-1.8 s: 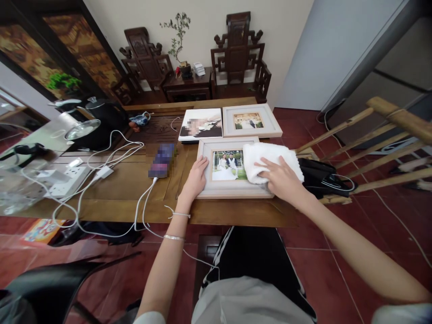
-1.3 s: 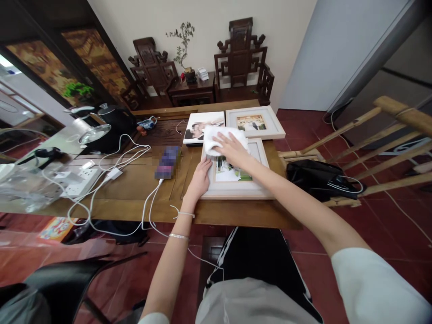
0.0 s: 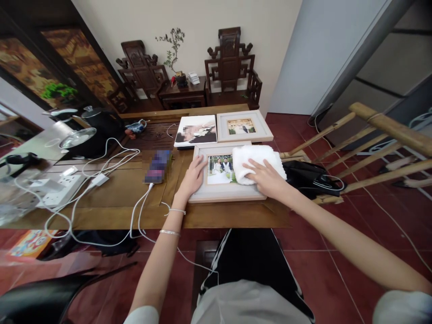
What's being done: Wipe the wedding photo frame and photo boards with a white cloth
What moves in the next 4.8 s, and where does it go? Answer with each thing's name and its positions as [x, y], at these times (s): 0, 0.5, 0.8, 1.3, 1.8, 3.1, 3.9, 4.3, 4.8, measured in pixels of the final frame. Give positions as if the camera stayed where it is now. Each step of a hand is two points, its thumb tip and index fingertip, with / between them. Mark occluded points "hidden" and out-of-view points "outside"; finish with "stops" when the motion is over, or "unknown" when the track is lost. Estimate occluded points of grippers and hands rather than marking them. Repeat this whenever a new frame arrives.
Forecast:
white cloth: [258, 164] [255, 159] [257, 184] [246, 145] [251, 183] [238, 175] [239, 183] [223, 160] [249, 146]
right hand: [261, 180]/[244, 176] [257, 176]/[240, 171] [260, 204]/[237, 198] [246, 158]/[231, 151] [252, 204]/[230, 198] [237, 189]/[221, 187] [236, 199]/[220, 201] [215, 175]/[208, 175] [242, 157]/[233, 155]

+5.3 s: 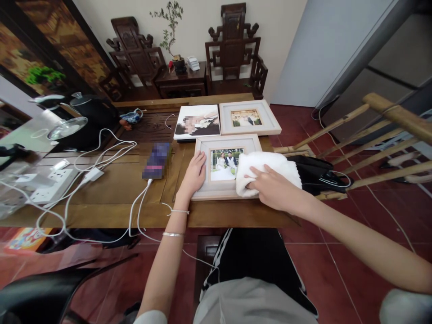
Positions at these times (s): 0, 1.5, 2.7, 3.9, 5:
white cloth: [267, 174] [240, 141] [218, 138] [269, 153] [234, 177]
right hand: [261, 189]/[247, 190] [240, 155]/[226, 151] [214, 150]/[203, 149] [268, 165]/[253, 165] [222, 194]/[219, 197]

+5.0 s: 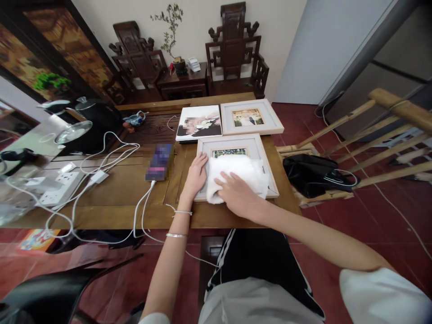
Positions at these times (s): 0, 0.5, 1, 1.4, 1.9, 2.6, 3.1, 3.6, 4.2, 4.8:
white cloth: [236, 177] [272, 178] [271, 149] [254, 137] [263, 181] [252, 141] [253, 177] [244, 141] [247, 183] [238, 150]
right hand: [225, 195]/[222, 198] [263, 195]/[252, 196] [269, 163]/[255, 161] [249, 150]/[239, 145] [264, 199]/[245, 199] [250, 157]/[237, 152] [257, 192]/[235, 192] [244, 156]/[229, 152] [250, 198]/[228, 198] [237, 166]/[221, 162]

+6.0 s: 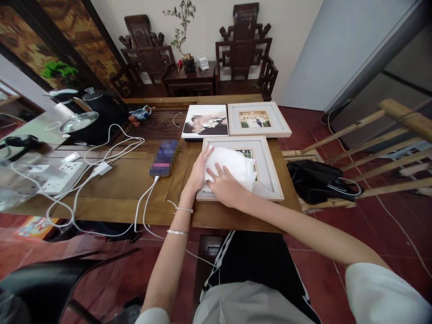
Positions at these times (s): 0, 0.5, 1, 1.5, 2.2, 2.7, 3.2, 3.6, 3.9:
white cloth: [229, 169] [228, 186] [261, 183] [241, 183] [265, 149] [233, 137] [280, 146] [276, 169] [264, 141]
left hand: [201, 156]/[214, 147] [209, 158]/[215, 154] [213, 163]/[216, 156] [209, 164]/[216, 157] [214, 166]/[220, 161] [214, 166]/[219, 161] [206, 167]/[218, 158] [210, 165]/[216, 156] [210, 165]/[216, 157]
right hand: [216, 187]/[208, 183] [211, 203]/[207, 200] [253, 201]/[241, 203] [234, 200]/[225, 202] [258, 164]/[245, 159] [222, 150]/[218, 151] [271, 159]/[263, 160] [298, 176]/[270, 168] [269, 148]/[251, 144]

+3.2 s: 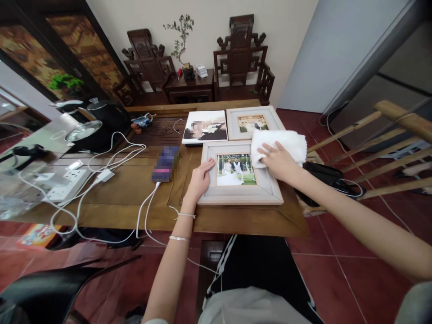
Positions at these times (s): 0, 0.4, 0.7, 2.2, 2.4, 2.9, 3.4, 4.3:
white cloth: [278, 148] [276, 172] [262, 145] [258, 184] [256, 157] [256, 160] [250, 175] [244, 192]
right hand: [271, 162]/[262, 163] [297, 179]/[270, 171] [268, 151]/[250, 148] [266, 202]/[239, 195] [258, 172]/[239, 163] [254, 175]/[239, 171] [256, 192]/[233, 186] [251, 206]/[224, 206]

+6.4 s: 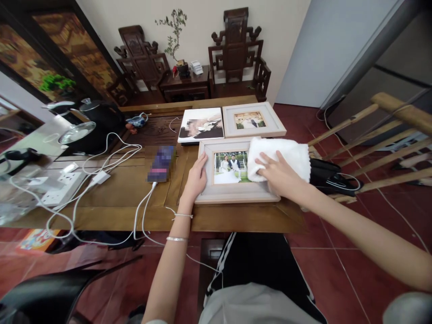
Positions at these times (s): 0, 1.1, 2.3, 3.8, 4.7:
white cloth: [278, 160] [251, 169] [255, 186] [240, 158] [233, 179]
right hand: [271, 177]/[257, 176] [251, 187]/[234, 184] [259, 202]/[233, 205] [243, 174]/[222, 171] [232, 196]/[213, 197]

